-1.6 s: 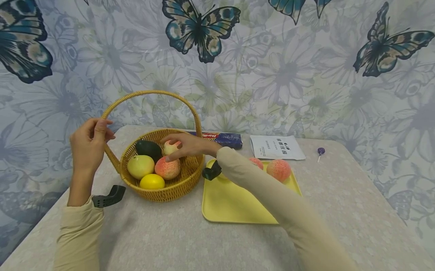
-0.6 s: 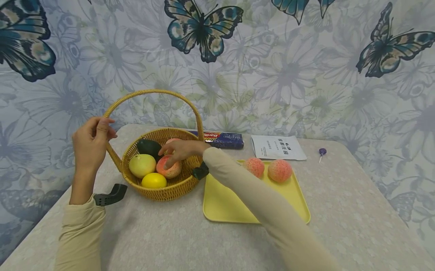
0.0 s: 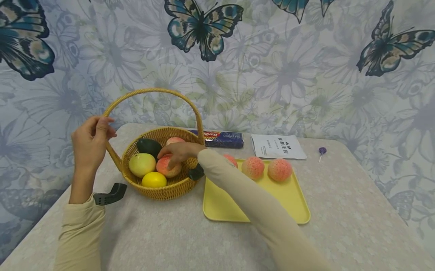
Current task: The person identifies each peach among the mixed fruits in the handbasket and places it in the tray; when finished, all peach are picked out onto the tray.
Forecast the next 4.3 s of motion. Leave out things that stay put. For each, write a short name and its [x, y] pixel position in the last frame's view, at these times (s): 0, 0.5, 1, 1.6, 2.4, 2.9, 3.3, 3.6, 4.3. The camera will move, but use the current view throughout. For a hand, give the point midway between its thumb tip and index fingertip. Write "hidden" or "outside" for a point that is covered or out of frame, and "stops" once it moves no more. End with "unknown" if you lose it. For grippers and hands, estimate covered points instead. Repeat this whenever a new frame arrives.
speckled pink peach: [169, 166] [170, 167] [168, 166] [169, 163] [175, 156] [180, 156] [183, 158] [184, 158] [191, 159]
right hand: [158, 163] [159, 163] [158, 161] [163, 159] [170, 151] [173, 154] [176, 155] [178, 154] [187, 155]

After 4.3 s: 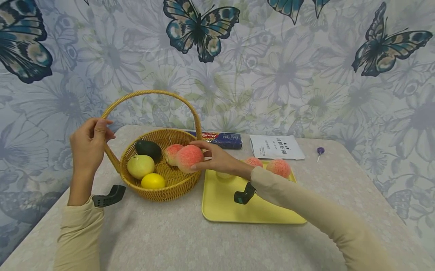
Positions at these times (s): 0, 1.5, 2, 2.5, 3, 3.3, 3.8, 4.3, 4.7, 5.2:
speckled pink peach: [190, 159] [220, 176] [224, 185] [224, 190] [225, 191] stops
right hand: [185, 155] [216, 174] [219, 182] [219, 188] [220, 189] [220, 189] [220, 188] [219, 187] [219, 188] [209, 172]

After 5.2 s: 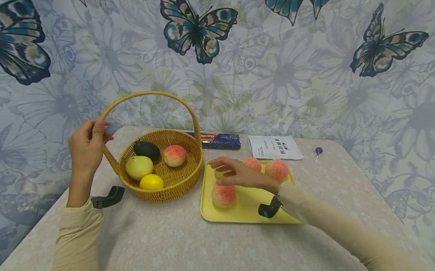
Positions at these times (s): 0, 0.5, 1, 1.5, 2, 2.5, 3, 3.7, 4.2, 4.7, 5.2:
right hand: [208, 173] [186, 157] [172, 145] [162, 143] [164, 147] [166, 151] [167, 153] stops

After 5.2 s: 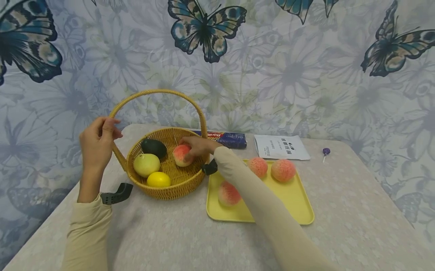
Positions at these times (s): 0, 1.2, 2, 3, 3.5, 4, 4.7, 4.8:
red and cream peach: [183, 155] [188, 152] [189, 154] [199, 152] [209, 155] [217, 157] [230, 165] [232, 166]
right hand: [176, 152] [180, 150] [182, 151] [193, 149] [203, 153] [212, 156] [224, 163] [226, 164]

